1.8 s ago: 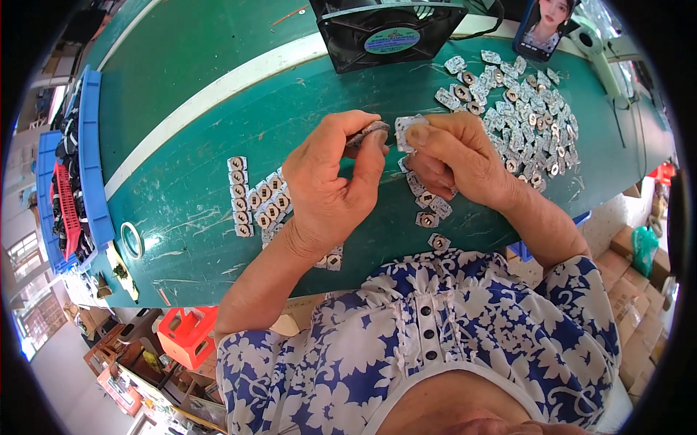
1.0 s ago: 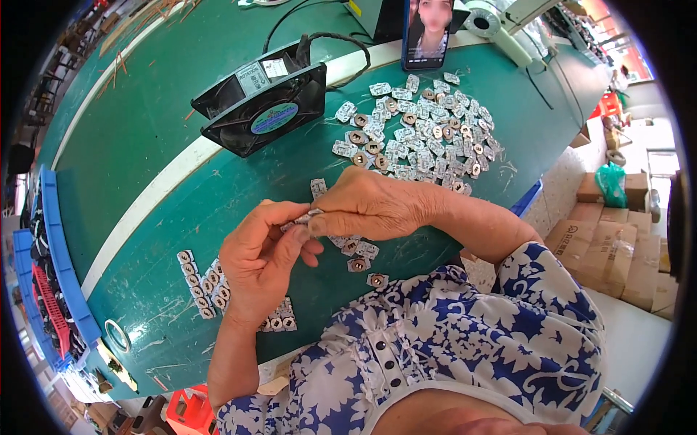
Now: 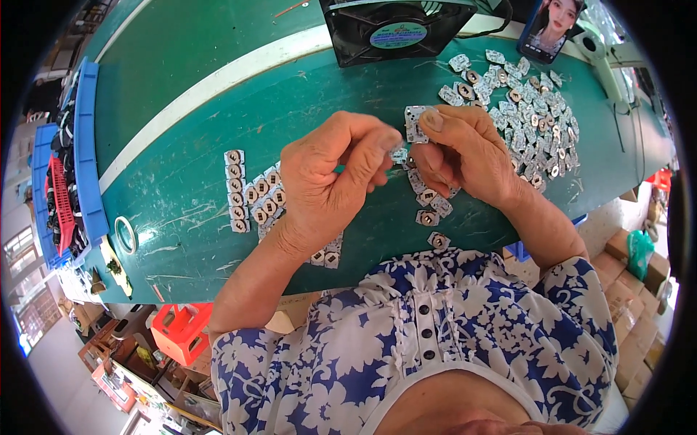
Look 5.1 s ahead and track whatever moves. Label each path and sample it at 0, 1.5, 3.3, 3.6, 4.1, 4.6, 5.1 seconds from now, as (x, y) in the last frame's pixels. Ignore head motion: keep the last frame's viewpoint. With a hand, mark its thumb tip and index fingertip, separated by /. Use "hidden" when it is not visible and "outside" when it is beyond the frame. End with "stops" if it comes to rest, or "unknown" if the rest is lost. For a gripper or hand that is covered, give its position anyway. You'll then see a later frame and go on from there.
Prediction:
short strip of small circuit boards: hidden (406, 134) (417, 148) (410, 138) hidden hidden hidden
long strip of small circuit boards: (279, 200) (279, 200) (279, 200) (279, 200) (283, 200) (287, 200) (302, 196)
bunch of small loose circuit boards: (428, 196) (428, 196) (428, 196) (428, 196) (428, 196) (427, 163) (446, 139)
left hand: (389, 146)/(388, 137) (390, 144)/(399, 132) (397, 146)/(409, 132) (395, 143)/(409, 128) (345, 123)/(335, 98) (302, 191)/(294, 172) (308, 176)/(308, 168)
right hand: (427, 112)/(439, 164) (423, 122)/(431, 162) (427, 144)/(435, 196) (422, 129)/(432, 183) (450, 102)/(461, 144) (407, 250)/(401, 241) (395, 142)/(396, 127)

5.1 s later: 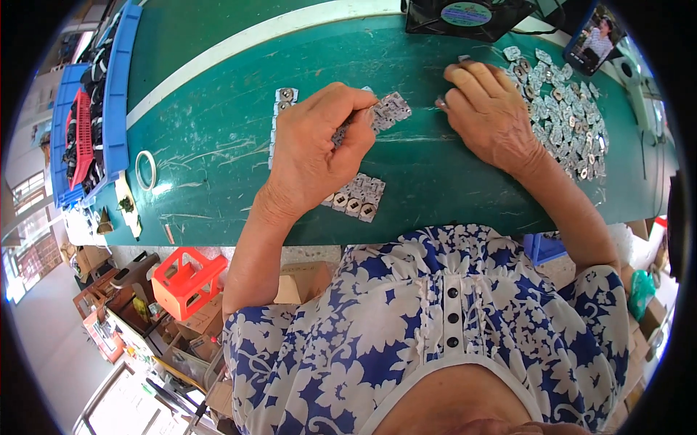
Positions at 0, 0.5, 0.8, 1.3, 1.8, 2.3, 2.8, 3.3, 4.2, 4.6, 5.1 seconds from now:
silver coin cell battery: hidden (496, 101) (467, 154) (489, 157) (511, 142) (484, 122) (490, 79) (486, 93) (478, 119) (466, 131) (468, 120)
long strip of small circuit boards: (365, 124) (436, 113) (403, 89) (436, 138) (453, 147) (444, 143) (425, 99) (453, 93) (437, 119) (427, 132) (453, 99)
bunch of small loose circuit boards: (495, 117) (516, 96) (516, 96) (516, 96) (516, 96) hidden hidden hidden hidden hidden hidden
left hand: (363, 119)/(366, 110) (443, 108)/(449, 93) (359, 76)/(368, 60) (395, 131)/(392, 109) (411, 143)/(406, 131) (458, 133)/(451, 136) (443, 103)/(443, 95) (440, 104)/(446, 86) (442, 134)/(445, 127) (435, 142)/(431, 142) (442, 110)/(453, 92)
right hand: (446, 110)/(450, 96) (490, 119)/(485, 143) (460, 166)/(466, 182) (492, 165)/(485, 197) (514, 155)/(498, 177) (483, 137)/(490, 151) (490, 78)/(491, 130) (479, 92)/(483, 136) (480, 132)/(494, 153) (465, 152)/(480, 156) (480, 94)/(482, 133)

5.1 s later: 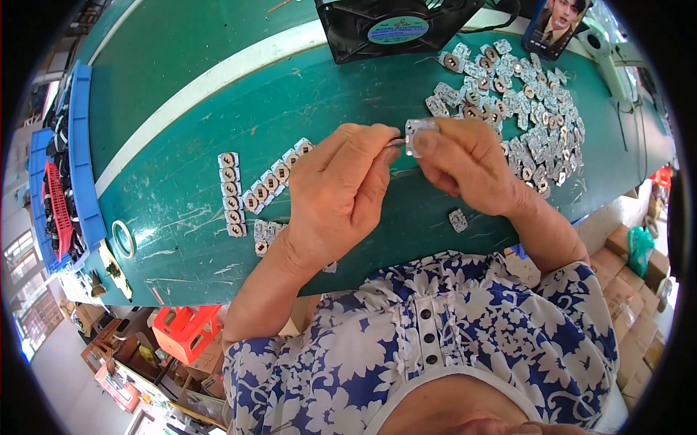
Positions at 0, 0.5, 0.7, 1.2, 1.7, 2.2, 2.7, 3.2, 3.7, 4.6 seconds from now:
silver coin cell battery: (416, 160) (418, 144) (419, 139) (422, 155) (423, 129) (430, 119) (436, 122) (421, 125) (420, 149) (433, 118)
long strip of small circuit boards: (394, 142) (395, 145) (392, 136) (373, 170) (389, 164) (378, 148) (363, 142) (364, 143) (377, 159) (375, 148)
left hand: (387, 152)/(394, 133) (388, 155)/(392, 141) (384, 144)/(384, 130) (393, 169)/(399, 162) (387, 144)/(389, 149) (385, 150)/(390, 132) (375, 146)/(371, 132) (376, 152)/(383, 141) (398, 164)/(403, 148) (379, 152)/(385, 123)
right hand: (426, 126)/(435, 166) (422, 134)/(439, 178) (413, 150)/(435, 169) (416, 174)/(432, 183) (420, 134)/(450, 178) (429, 125)/(435, 169) (431, 127)/(447, 175) (413, 132)/(429, 167) (411, 166)/(418, 171) (423, 125)/(440, 173)

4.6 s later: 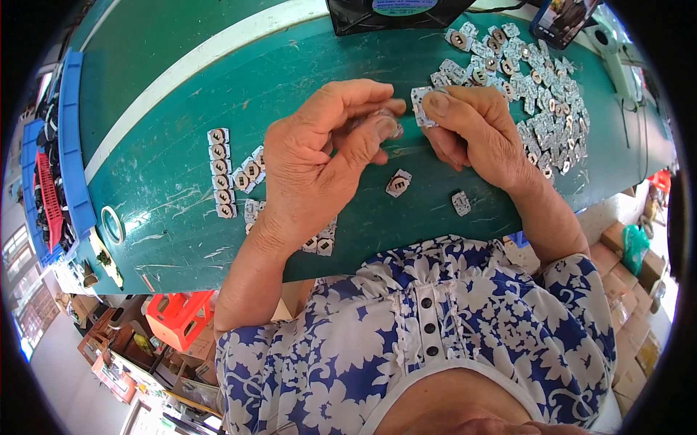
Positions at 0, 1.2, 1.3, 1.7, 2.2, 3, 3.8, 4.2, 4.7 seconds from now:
silver coin cell battery: (439, 92) (433, 91) (430, 93) (419, 121) (430, 111) hidden (422, 103) (429, 118) (428, 104)
long strip of small circuit boards: (376, 122) (379, 109) (382, 111) (401, 116) (392, 115) (400, 110) (379, 97) (411, 118) (416, 120)
left hand: (380, 126)/(387, 96) (383, 122)/(379, 105) (376, 115)/(375, 91) (386, 119)/(393, 104) (386, 126)/(396, 102) (390, 111)/(398, 97) (371, 112)/(374, 93) (401, 125)/(408, 109) (402, 123)/(406, 98)
right hand: (429, 98)/(445, 151) (430, 95)/(454, 151) (431, 95)/(455, 151) (420, 138)/(429, 152) (428, 127)/(433, 148) (444, 86)/(447, 145) (410, 116)/(439, 143) (419, 128)/(425, 147) (430, 103)/(461, 166)

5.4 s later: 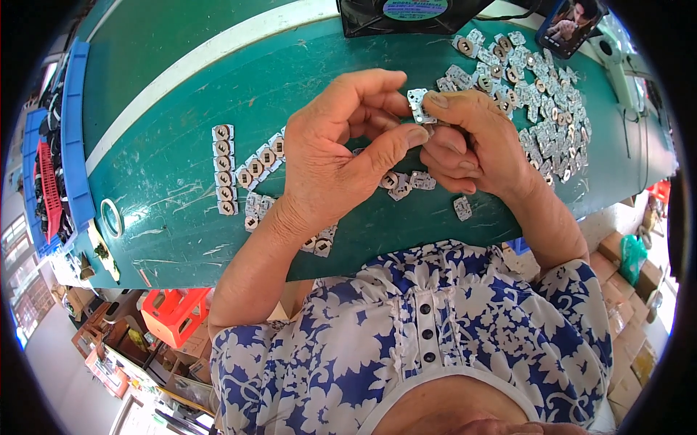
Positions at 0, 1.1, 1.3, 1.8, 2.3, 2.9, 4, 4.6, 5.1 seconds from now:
silver coin cell battery: hidden hidden (442, 124) (436, 113) (425, 136) (430, 142) hidden (427, 151) (436, 113)
long strip of small circuit boards: (271, 153) (271, 153) (271, 153) (297, 128) (334, 97) (387, 169) (375, 170) (377, 162) (385, 143)
left hand: (411, 132)/(404, 85) (386, 127)/(379, 107) (297, 132)/(286, 112) (307, 124)/(304, 98) (303, 88)/(300, 58) (391, 193)/(395, 166) (392, 190)/(423, 155) (404, 175)/(397, 166) (401, 147)/(403, 149)
right hand: (436, 94)/(469, 151) (436, 106)/(456, 156) (434, 138)/(459, 154) (421, 126)/(442, 146) (421, 143)/(435, 173) (434, 157)/(450, 182) (415, 175)/(426, 192) (415, 171)/(433, 173) (438, 108)/(456, 167)

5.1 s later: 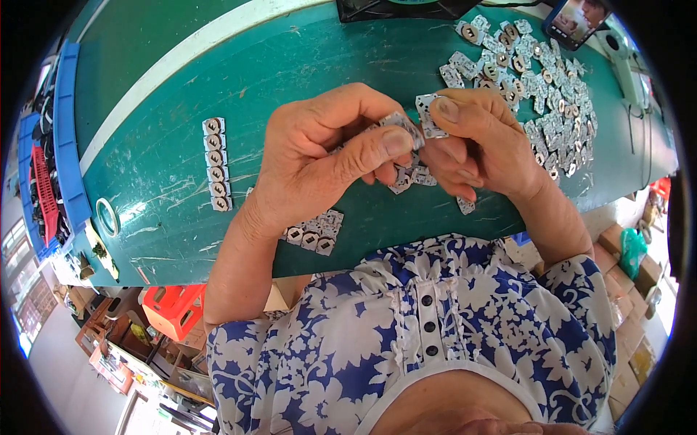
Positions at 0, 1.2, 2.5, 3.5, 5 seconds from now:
silver coin cell battery: (441, 99) (440, 105) (441, 88) (448, 126) hidden
long strip of small circuit boards: (387, 130) (385, 127) (406, 109) (398, 142) (393, 82)
left hand: (404, 135)/(405, 137) (398, 132)/(406, 117) (393, 114)/(405, 101) (414, 148)/(402, 144) (372, 105)/(381, 91)
right hand: (443, 94)/(461, 157) (431, 121)/(442, 129) (434, 103)/(442, 146) (446, 147)/(446, 164) (425, 105)/(438, 131)

